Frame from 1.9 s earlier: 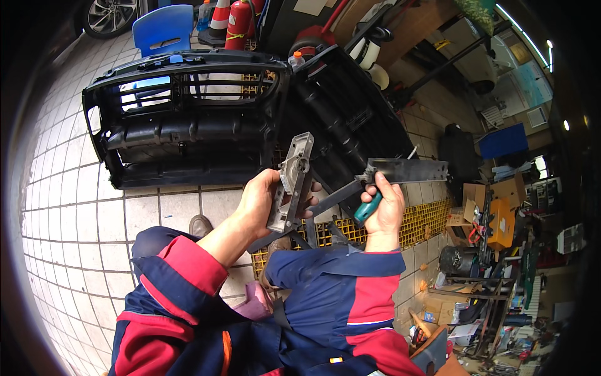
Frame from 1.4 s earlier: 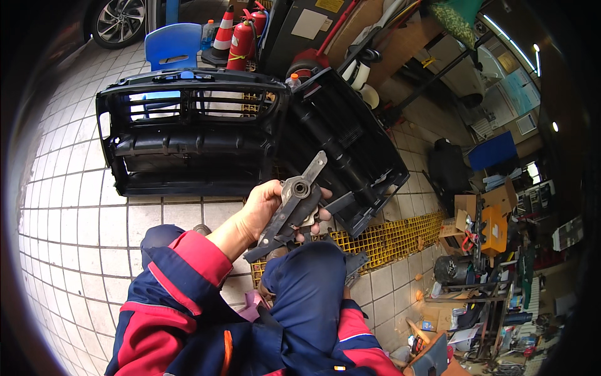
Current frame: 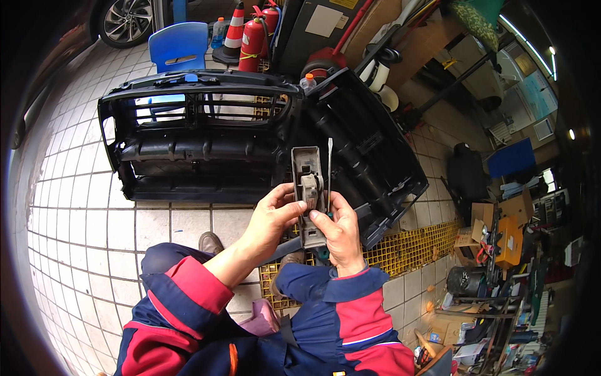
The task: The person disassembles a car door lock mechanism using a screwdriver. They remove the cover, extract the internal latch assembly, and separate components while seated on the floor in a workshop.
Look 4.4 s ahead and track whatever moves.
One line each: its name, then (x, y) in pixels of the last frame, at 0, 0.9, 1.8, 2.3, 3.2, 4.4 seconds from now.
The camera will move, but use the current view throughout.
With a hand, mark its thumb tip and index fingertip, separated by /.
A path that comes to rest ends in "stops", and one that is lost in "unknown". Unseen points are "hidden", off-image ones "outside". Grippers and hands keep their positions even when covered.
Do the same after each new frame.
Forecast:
grey lock mechanism housing: (309, 195) (307, 193) (294, 194) (294, 196) (293, 196) (297, 214)
green-handled flat screwdriver: (329, 196) (328, 194) (333, 199) (328, 200) (328, 200) (305, 184)
left hand: (302, 202)/(303, 187) (297, 198)/(296, 188) (282, 189)/(299, 188) (283, 199)/(299, 181) (283, 194)/(300, 189) (272, 193)/(291, 189)
right hand: (312, 212)/(313, 193) (310, 209)/(312, 195) (306, 209)/(318, 193) (305, 212)/(313, 198) (302, 213)/(314, 199) (323, 235)/(344, 223)

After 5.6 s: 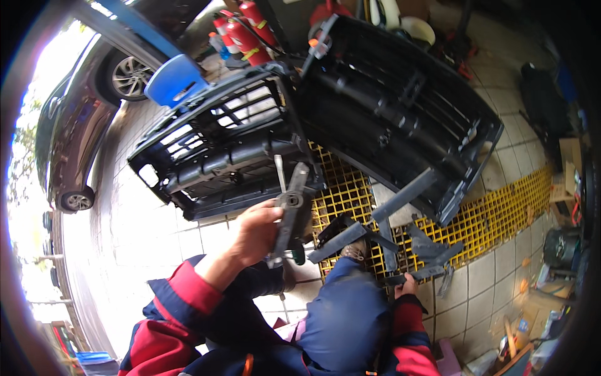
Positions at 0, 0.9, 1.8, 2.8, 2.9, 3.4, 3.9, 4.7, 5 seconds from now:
grey lock mechanism housing: (292, 211) (270, 209) (285, 203) (281, 200) (280, 200) (282, 201) (287, 202) (281, 197) (276, 199)
green-handled flat screwdriver: (284, 193) (252, 181) (265, 174) (258, 170) (257, 170) (259, 170) (265, 170) (259, 168) (254, 168)
long dark plastic slat: (415, 275) (389, 219) (385, 238) (369, 215) (369, 218) (373, 213) (381, 202) (360, 216) (371, 214)
left hand: (277, 209)/(297, 205) (255, 209)/(280, 198) (276, 205)/(283, 191) (280, 205)/(279, 189) (279, 205)/(278, 189) (278, 202)/(279, 188) (285, 203)/(282, 191) (277, 200)/(279, 183) (267, 201)/(277, 183)
right hand: (409, 271)/(407, 273) (292, 194)/(311, 146) (302, 213)/(312, 183) (307, 204)/(312, 193) (304, 205)/(309, 194) (310, 205)/(314, 196) (320, 202)/(324, 189) (297, 218)/(320, 170) (301, 216)/(328, 165)

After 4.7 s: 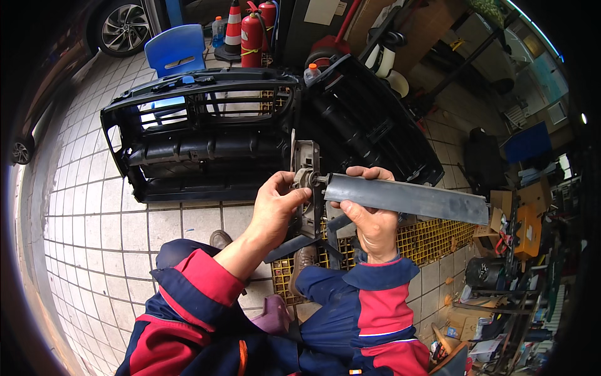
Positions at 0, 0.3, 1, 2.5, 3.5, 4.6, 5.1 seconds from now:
long dark plastic slat: (406, 198) (409, 198) (399, 186) (409, 191) (407, 192) (397, 189) (398, 189)
right hand: (345, 201)/(367, 172) (352, 199)/(374, 171) (367, 188)/(368, 171) (357, 183)/(360, 180) (356, 183)/(359, 176) (353, 182)/(353, 175) (350, 184)/(351, 174)

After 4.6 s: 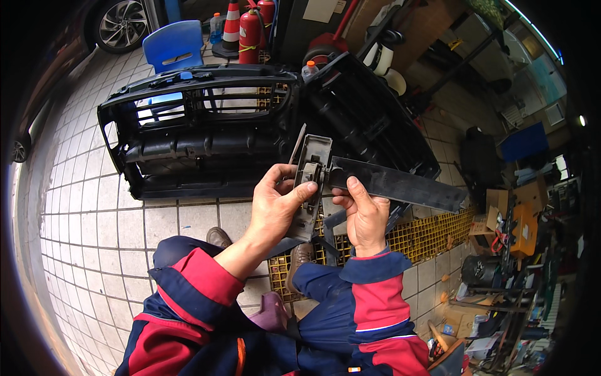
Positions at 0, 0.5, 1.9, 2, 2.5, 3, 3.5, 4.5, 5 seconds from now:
grey lock mechanism housing: (310, 186) (307, 185) (315, 194) (315, 195) (313, 196) (312, 195) (312, 197) (316, 199) (320, 198)
left hand: (314, 184)/(303, 172) (311, 183)/(302, 165) (321, 193)/(308, 170) (321, 192)/(308, 170) (320, 190)/(309, 171) (319, 191)/(310, 172) (317, 192)/(311, 172) (325, 200)/(312, 174) (329, 211)/(313, 173)
right hand: (353, 179)/(352, 172) (349, 180)/(351, 170) (347, 182)/(349, 171) (345, 182)/(348, 172) (345, 183)/(347, 173) (343, 184)/(347, 174) (341, 187)/(348, 177) (354, 179)/(354, 172) (358, 174)/(352, 176)

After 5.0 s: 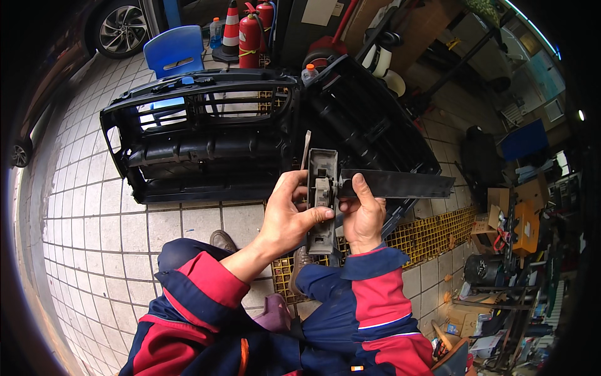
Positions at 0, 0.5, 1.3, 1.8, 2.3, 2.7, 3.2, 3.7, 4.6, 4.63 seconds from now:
grey lock mechanism housing: (322, 199) (324, 193) (317, 198) (316, 202) (311, 212) (304, 217) (314, 206) (317, 202) (315, 193) (315, 193)
green-handled flat screwdriver: (305, 158) (308, 162) (300, 162) (305, 162) (318, 206) (322, 215) (318, 172) (304, 160) (293, 157) (292, 157)
long dark plastic slat: (396, 184) (386, 182) (391, 180) (405, 183) (417, 191) (418, 177) (422, 179) (411, 185) (386, 173) (387, 173)
left hand: (331, 211)/(314, 175) (329, 216)/(312, 176) (316, 190)/(314, 177) (309, 186)/(317, 183) (304, 184)/(324, 202) (301, 184)/(327, 201) (309, 184)/(326, 190) (324, 206)/(318, 176) (328, 207)/(308, 169) (327, 206)/(308, 169)
right hand: (358, 175)/(353, 177) (355, 173)/(346, 181) (341, 179)/(342, 177) (339, 184)/(343, 180) (333, 196)/(335, 189) (335, 202)/(336, 187) (335, 188)/(340, 181) (344, 179)/(346, 182) (343, 171)/(337, 174) (342, 172)/(337, 174)

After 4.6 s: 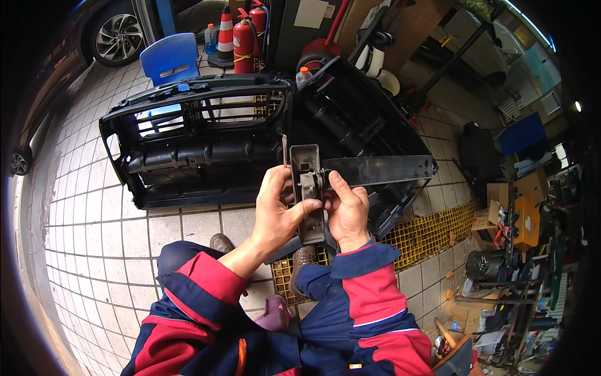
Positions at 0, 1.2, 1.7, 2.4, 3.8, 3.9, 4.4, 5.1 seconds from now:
grey lock mechanism housing: (308, 193) (287, 194) (295, 198) (299, 204) (305, 208) (304, 208) (297, 208) (300, 205)
green-handled flat screwdriver: (285, 158) (279, 159) (293, 162) (301, 163) (314, 167) (314, 164) (321, 160) (312, 154)
long dark plastic slat: (378, 170) (416, 173) (392, 168) (357, 175) (382, 164) (382, 164) (378, 164) (376, 162)
left hand: (320, 205)/(300, 169) (283, 178)/(296, 182) (284, 182)/(310, 184) (287, 186)/(316, 186) (289, 193)/(320, 191) (289, 194)/(320, 192) (283, 195)/(312, 190) (288, 192)/(314, 181)
right hand: (333, 171)/(329, 173) (378, 164)/(376, 168) (362, 169)/(355, 182) (367, 174)/(353, 168) (356, 171)/(352, 179) (357, 172)/(353, 178) (358, 172)/(358, 182) (353, 170)/(352, 184)

